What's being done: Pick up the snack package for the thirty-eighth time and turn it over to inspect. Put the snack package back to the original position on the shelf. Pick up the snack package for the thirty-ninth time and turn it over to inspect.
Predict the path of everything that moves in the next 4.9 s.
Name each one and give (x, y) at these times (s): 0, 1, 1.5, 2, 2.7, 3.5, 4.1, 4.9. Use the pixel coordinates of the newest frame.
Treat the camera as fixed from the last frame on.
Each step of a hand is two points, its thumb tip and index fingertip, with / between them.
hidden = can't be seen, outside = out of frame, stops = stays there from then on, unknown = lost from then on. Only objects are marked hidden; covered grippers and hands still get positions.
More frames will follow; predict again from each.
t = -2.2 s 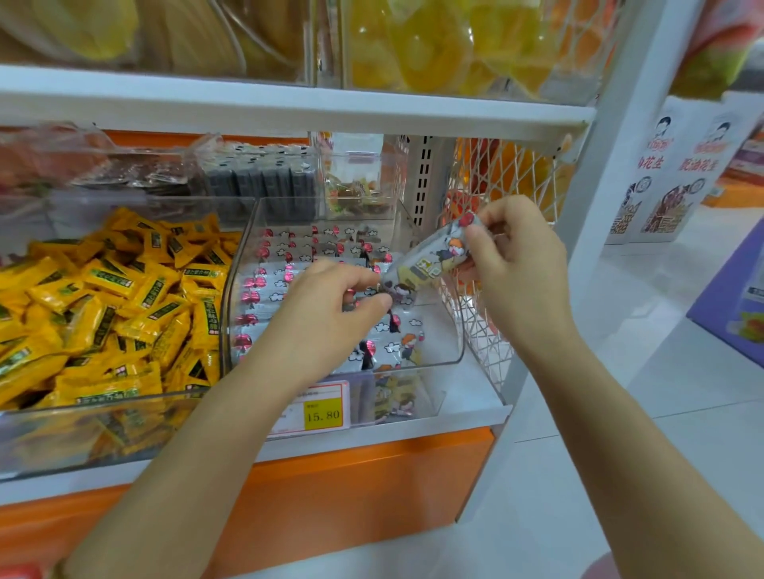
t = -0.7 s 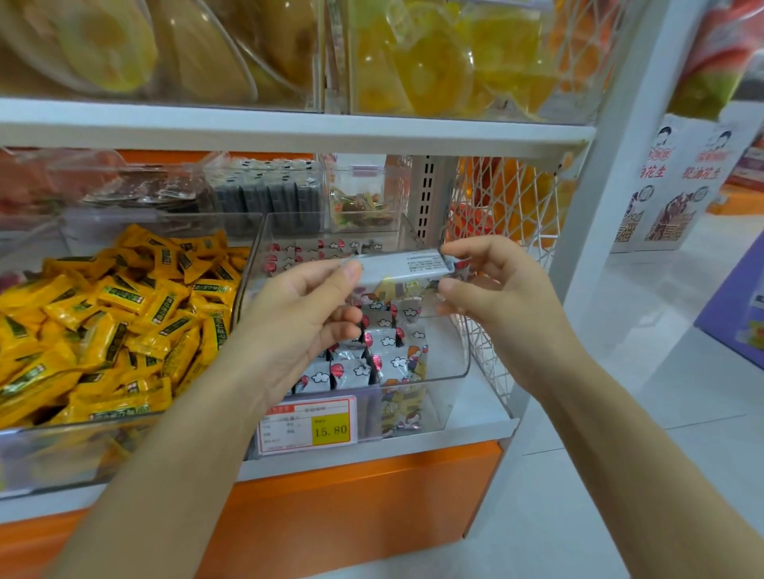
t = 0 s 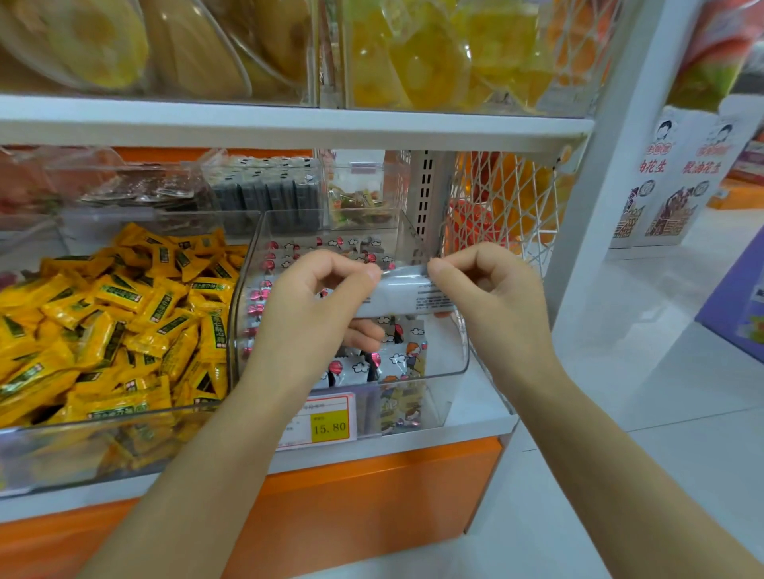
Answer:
silver cartoon snack package: (400, 294) (447, 282) (413, 337) stops
silver cartoon snack package: hidden hidden hidden (405, 312) (420, 290) (401, 273) (384, 258) (391, 281)
left hand: (373, 267)/(374, 277) (427, 344)/(417, 329) (398, 337)/(414, 340) (365, 311)/(389, 313) (401, 321)/(419, 314) (333, 255)/(358, 261) (320, 257)/(329, 248) (355, 269)/(360, 246)
right hand: (430, 261)/(432, 276) (450, 255)/(454, 252) (395, 328)/(399, 318) (392, 308)/(392, 297) (428, 253)/(432, 255) (452, 240)/(458, 247) (433, 271)/(440, 251) (423, 261)/(417, 249)

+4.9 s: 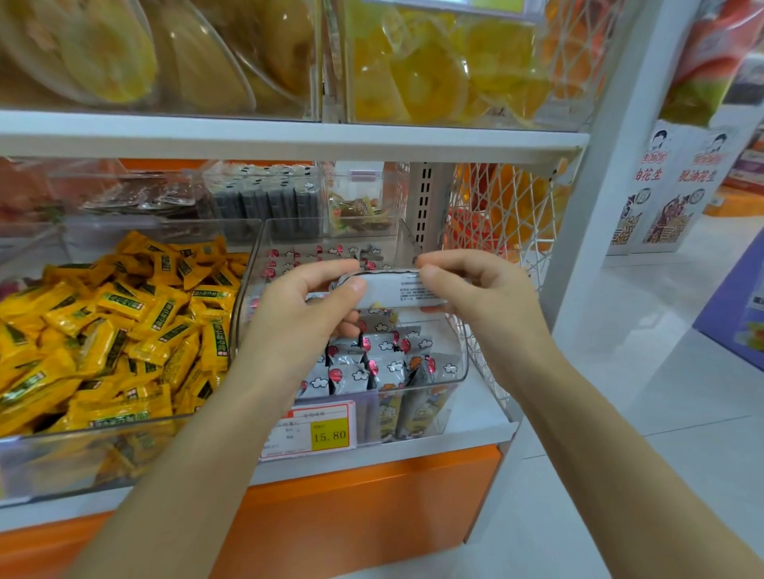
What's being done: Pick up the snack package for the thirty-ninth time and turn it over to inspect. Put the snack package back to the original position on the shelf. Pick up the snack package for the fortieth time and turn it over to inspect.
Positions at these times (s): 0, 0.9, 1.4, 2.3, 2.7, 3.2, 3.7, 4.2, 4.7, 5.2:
silver cartoon snack package: (392, 290) (397, 284) (469, 266) (421, 303) (407, 331) (417, 328) stops
silver cartoon snack package: hidden hidden hidden hidden hidden (395, 308) (401, 307) (411, 270) (380, 270) (387, 278)
left hand: (356, 278)/(361, 255) (352, 254)/(356, 282) (415, 330)/(422, 328) (406, 341)/(434, 354) (364, 326)/(395, 333) (350, 307)/(378, 311) (345, 304)/(371, 306) (359, 279)/(354, 247) (315, 242)/(330, 274) (332, 259)/(350, 270)
right hand: (423, 270)/(416, 258) (412, 293)/(409, 245) (476, 233)/(485, 231) (395, 300)/(410, 274) (388, 319)/(389, 323) (409, 288)/(386, 291) (409, 284)/(404, 285) (471, 227)/(469, 233) (441, 268)/(436, 272) (442, 260)/(429, 269)

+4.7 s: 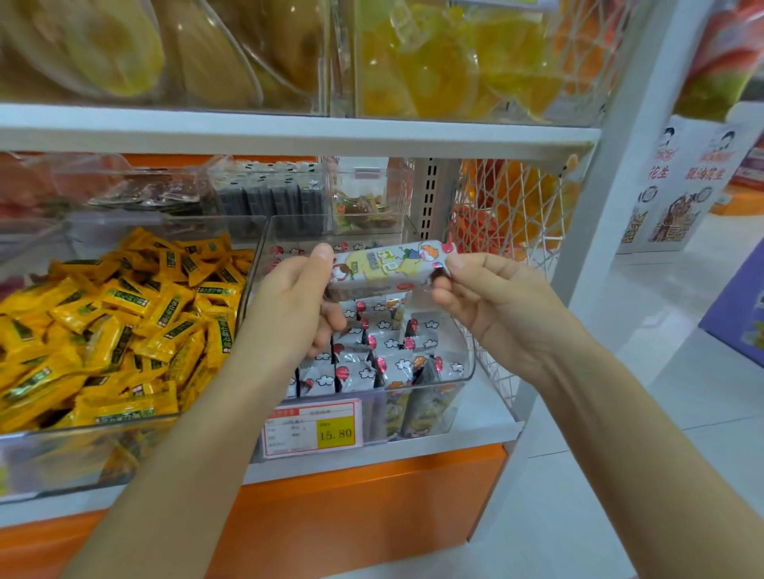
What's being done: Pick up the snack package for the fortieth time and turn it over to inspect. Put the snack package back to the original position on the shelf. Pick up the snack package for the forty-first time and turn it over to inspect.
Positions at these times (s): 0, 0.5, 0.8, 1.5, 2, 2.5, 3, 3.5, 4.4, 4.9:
silver cartoon snack package: (388, 267) (394, 275) (404, 288) (399, 296) (404, 259) (415, 304) (421, 307) stops
silver cartoon snack package: hidden hidden hidden hidden hidden hidden (404, 280) (405, 267) (379, 266) (377, 263)
left hand: (322, 239)/(337, 271) (338, 256)/(356, 267) (367, 301)/(377, 245) (365, 274)/(373, 283) (353, 255)/(374, 262) (367, 285)/(380, 266) (361, 283)/(373, 265) (348, 276)/(358, 253) (298, 233)/(344, 267) (300, 239)/(314, 283)
right hand: (449, 265)/(444, 269) (449, 257)/(436, 266) (441, 256)/(424, 255) (422, 262)/(417, 272) (417, 260)/(423, 226) (400, 308)/(397, 285) (416, 246)/(390, 244) (428, 219)/(432, 226) (437, 289)/(431, 269) (436, 287)/(436, 268)

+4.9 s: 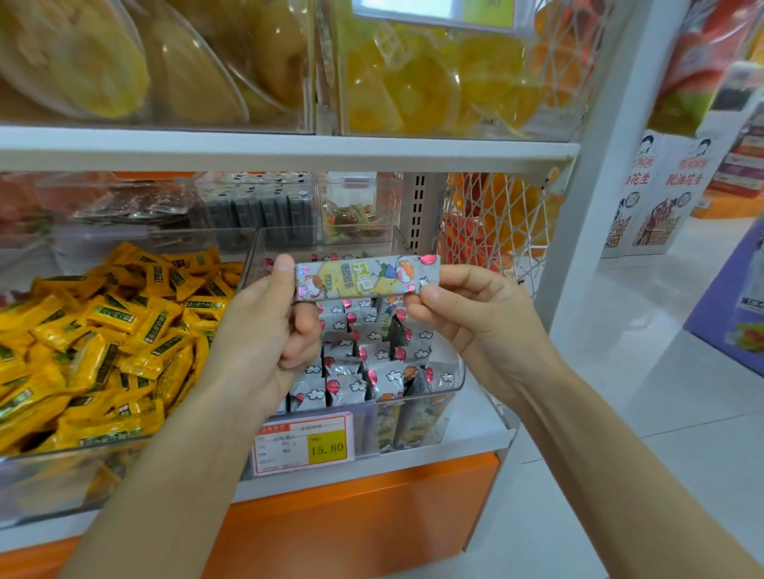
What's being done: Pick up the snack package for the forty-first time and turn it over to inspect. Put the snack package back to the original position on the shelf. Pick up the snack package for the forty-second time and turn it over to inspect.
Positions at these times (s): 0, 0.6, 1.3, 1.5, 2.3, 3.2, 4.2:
silver cartoon snack package: (365, 277) (383, 278) (375, 299) (381, 304) (413, 258) (402, 302) hidden
left hand: (288, 253)/(303, 297) (330, 298)/(352, 281) (354, 315)/(358, 266) (365, 298)/(365, 278) (343, 258)/(348, 254) (357, 302)/(358, 281) (331, 267)/(356, 291)
right hand: (424, 299)/(424, 281) (442, 283)/(443, 264) (414, 289)/(406, 271) (418, 276)/(410, 283) (429, 264)/(438, 232) (399, 249)/(383, 251) (459, 273)/(461, 284)

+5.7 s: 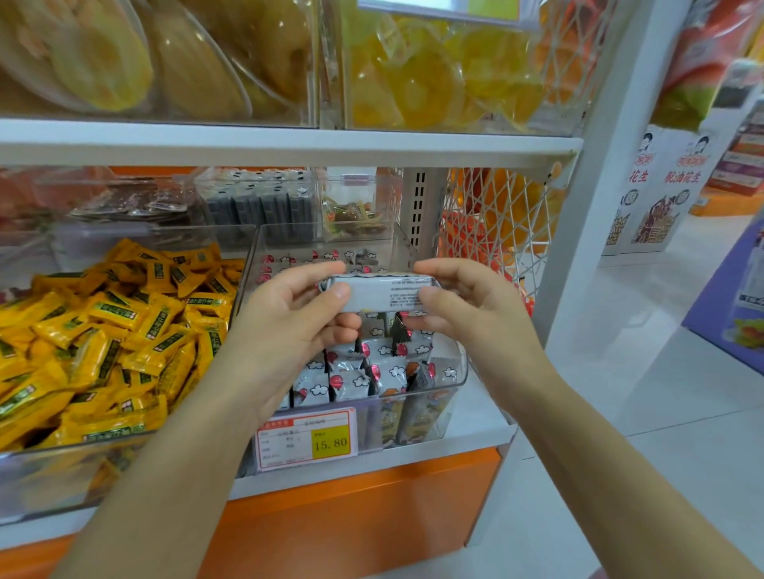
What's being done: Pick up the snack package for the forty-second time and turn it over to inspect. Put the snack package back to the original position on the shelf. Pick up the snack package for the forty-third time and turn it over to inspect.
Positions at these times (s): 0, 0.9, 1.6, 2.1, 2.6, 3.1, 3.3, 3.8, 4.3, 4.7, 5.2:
silver cartoon snack package: (380, 293) (383, 296) (401, 275) (401, 262) (406, 258) (403, 298) hidden hidden hidden hidden hidden
silver cartoon snack package: hidden hidden hidden hidden hidden hidden hidden (397, 280) (393, 259) (390, 281) (405, 280)
left hand: (347, 287)/(350, 257) (343, 271)/(352, 295) (387, 276)/(376, 258) (376, 315)/(361, 288) (376, 317)/(362, 289) (375, 317)/(363, 295) (376, 315)/(362, 294) (370, 307)/(354, 301) (350, 272)/(343, 244) (326, 274)/(340, 276) (347, 293)/(362, 270)
right hand: (419, 292)/(411, 270) (415, 284)/(407, 268) (422, 282)/(425, 252) (407, 247)/(407, 227) (408, 241)/(412, 220) (397, 296)/(395, 299) (399, 278)/(393, 286) (396, 264)/(407, 263) (441, 235)/(455, 244) (438, 286)/(430, 280) (455, 292)/(456, 279)

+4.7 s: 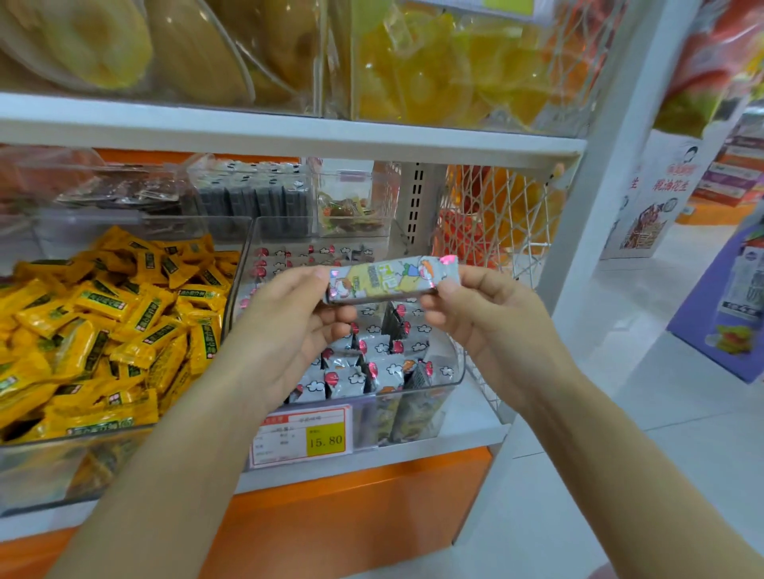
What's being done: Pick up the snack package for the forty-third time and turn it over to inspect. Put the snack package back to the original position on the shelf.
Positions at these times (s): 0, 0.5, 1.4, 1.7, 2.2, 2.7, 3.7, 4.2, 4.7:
silver cartoon snack package: (389, 278) (404, 277) (400, 294) (402, 306) (404, 317) (404, 325) (388, 292) (413, 245) (397, 285)
left hand: (324, 269)/(339, 272) (346, 289)/(362, 265) (370, 308)/(374, 272) (383, 323)/(389, 268) (380, 279)/(388, 299) (378, 309)/(393, 321) (365, 283)/(374, 262) (381, 299)/(365, 265) (363, 299)/(362, 275)
right hand: (438, 284)/(430, 278) (455, 291)/(456, 277) (441, 281)/(452, 285) (436, 283)/(433, 275) (433, 280)/(431, 301) (435, 284)/(437, 310) (445, 272)/(415, 288) (429, 240)/(426, 213) (402, 278)/(385, 278)

